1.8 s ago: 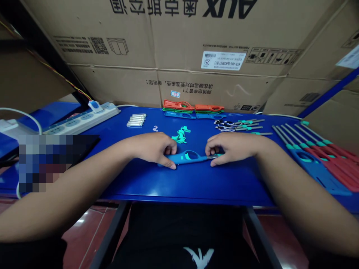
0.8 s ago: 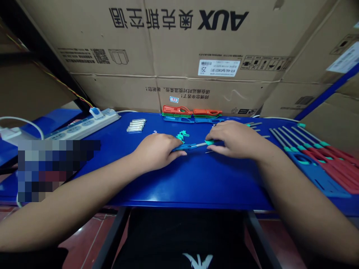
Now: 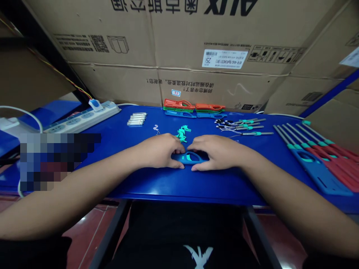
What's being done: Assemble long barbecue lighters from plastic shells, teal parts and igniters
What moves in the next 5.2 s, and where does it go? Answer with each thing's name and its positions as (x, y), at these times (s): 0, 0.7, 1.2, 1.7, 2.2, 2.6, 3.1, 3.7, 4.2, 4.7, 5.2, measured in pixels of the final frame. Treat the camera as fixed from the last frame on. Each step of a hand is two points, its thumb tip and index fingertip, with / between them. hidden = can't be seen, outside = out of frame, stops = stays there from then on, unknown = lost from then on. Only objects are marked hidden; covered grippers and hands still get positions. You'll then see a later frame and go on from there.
blue long barbecue lighter: (192, 158) (191, 158) (191, 158) (187, 160) (188, 160) (190, 160) (191, 160) (193, 158) (193, 158) (193, 159) (199, 160)
left hand: (180, 167)/(183, 158) (176, 165)/(179, 160) (181, 167)/(184, 160) (183, 167)/(186, 159) (178, 166)/(184, 158) (178, 166)/(185, 159) (178, 166)/(184, 158) (178, 165)/(185, 158) (179, 164)/(185, 156) (186, 161)/(187, 157) (182, 164)/(181, 160)
right hand: (194, 170)/(188, 155) (187, 167)/(183, 158) (191, 166)/(186, 158) (198, 167)/(198, 163) (199, 164)/(195, 159) (201, 166)/(194, 158) (199, 165)/(190, 157) (199, 165)/(194, 159) (199, 165)/(191, 156) (198, 166)/(192, 158) (214, 164)/(215, 160)

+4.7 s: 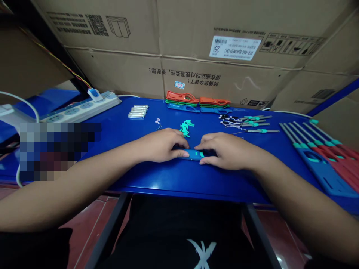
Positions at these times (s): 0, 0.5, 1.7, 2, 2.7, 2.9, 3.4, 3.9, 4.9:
blue long barbecue lighter: (196, 155) (202, 156) (194, 141) (191, 149) (193, 150) (193, 150) (195, 149) (195, 151) (191, 152)
left hand: (189, 157)/(190, 152) (185, 159)/(183, 155) (187, 146)/(182, 146) (186, 151)/(193, 140) (193, 154)/(195, 148) (193, 154)/(197, 150) (194, 153)/(196, 149) (193, 154)/(196, 150) (195, 143)/(194, 148)
right hand: (200, 162)/(194, 154) (218, 160)/(219, 156) (204, 148)/(204, 146) (203, 154)/(200, 154) (204, 152)/(200, 153) (204, 152)/(200, 153) (204, 150)/(201, 154) (203, 154)/(202, 155) (202, 156)/(201, 157)

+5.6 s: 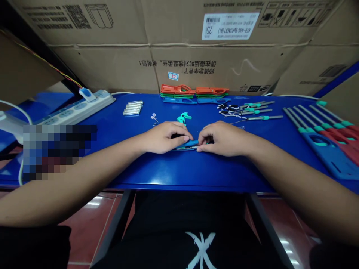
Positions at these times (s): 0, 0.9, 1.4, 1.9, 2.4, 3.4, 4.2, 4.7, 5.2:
blue long barbecue lighter: (189, 145) (192, 145) (190, 141) (187, 143) (189, 132) (192, 106) (197, 98) (194, 104) (213, 129)
left hand: (188, 141)/(194, 142) (189, 147)/(191, 141) (187, 145)/(182, 143) (186, 145)/(178, 143) (174, 147)/(166, 146) (204, 136)/(203, 144) (187, 181)/(174, 177) (157, 139)/(159, 143) (148, 127)/(151, 126)
right hand: (198, 150)/(200, 149) (203, 144)/(202, 138) (197, 145)/(199, 142) (195, 142)/(193, 142) (206, 137)/(208, 140) (189, 120)/(185, 109) (202, 108)/(199, 116) (202, 112)/(198, 118) (223, 139)/(222, 132)

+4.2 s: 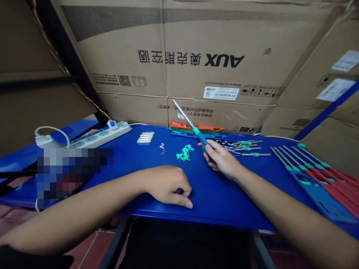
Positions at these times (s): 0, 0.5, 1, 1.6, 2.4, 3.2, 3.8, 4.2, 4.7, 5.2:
blue long barbecue lighter: (201, 137) (198, 140) (213, 162) (178, 179) (178, 179) (182, 178) stops
left hand: (191, 209)/(179, 204) (166, 167)/(167, 170) (158, 155)/(160, 154) (175, 187)/(179, 174) (181, 174)/(181, 172) (195, 188)/(197, 180) stops
right hand: (204, 146)/(201, 150) (204, 148)/(200, 151) (221, 171)/(220, 165) (188, 179)/(182, 172) (183, 162)/(184, 163) (202, 181)/(199, 183) (205, 181)/(198, 181) (205, 184)/(199, 183) stops

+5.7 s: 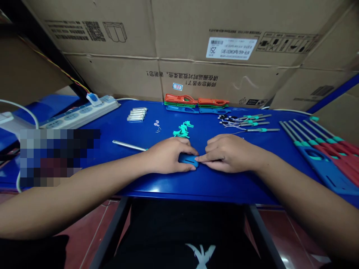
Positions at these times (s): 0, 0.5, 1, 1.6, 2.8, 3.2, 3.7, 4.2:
small red-handled screwdriver: hidden (229, 140) (226, 134) (217, 132) (211, 132) (201, 135) (201, 136) (202, 144)
left hand: (195, 170)/(199, 157) (193, 169)/(199, 156) (195, 166)/(199, 153) (195, 165)/(201, 148) (202, 160)/(201, 148) (205, 152)/(202, 154) (201, 148)/(199, 151) (203, 155)/(202, 156)
right hand: (205, 164)/(196, 164) (232, 142)/(227, 137) (233, 135)/(229, 130) (218, 130)/(214, 120) (194, 137)/(209, 139) (205, 132)/(197, 130) (202, 133)/(206, 130) (204, 139)/(207, 136)

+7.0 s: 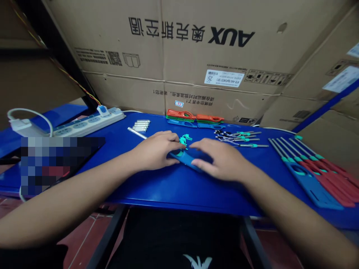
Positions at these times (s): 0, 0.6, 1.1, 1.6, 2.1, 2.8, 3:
blue long barbecue lighter: (178, 155) (189, 141) (217, 147) (258, 157) (302, 168) (287, 170) (288, 169)
left hand: (177, 161)/(185, 149) (195, 190)/(201, 189) (193, 195)/(199, 195) (193, 191)/(197, 190) stops
right hand: (196, 161)/(192, 149) (196, 153)/(192, 141) (227, 159)/(221, 145) unknown

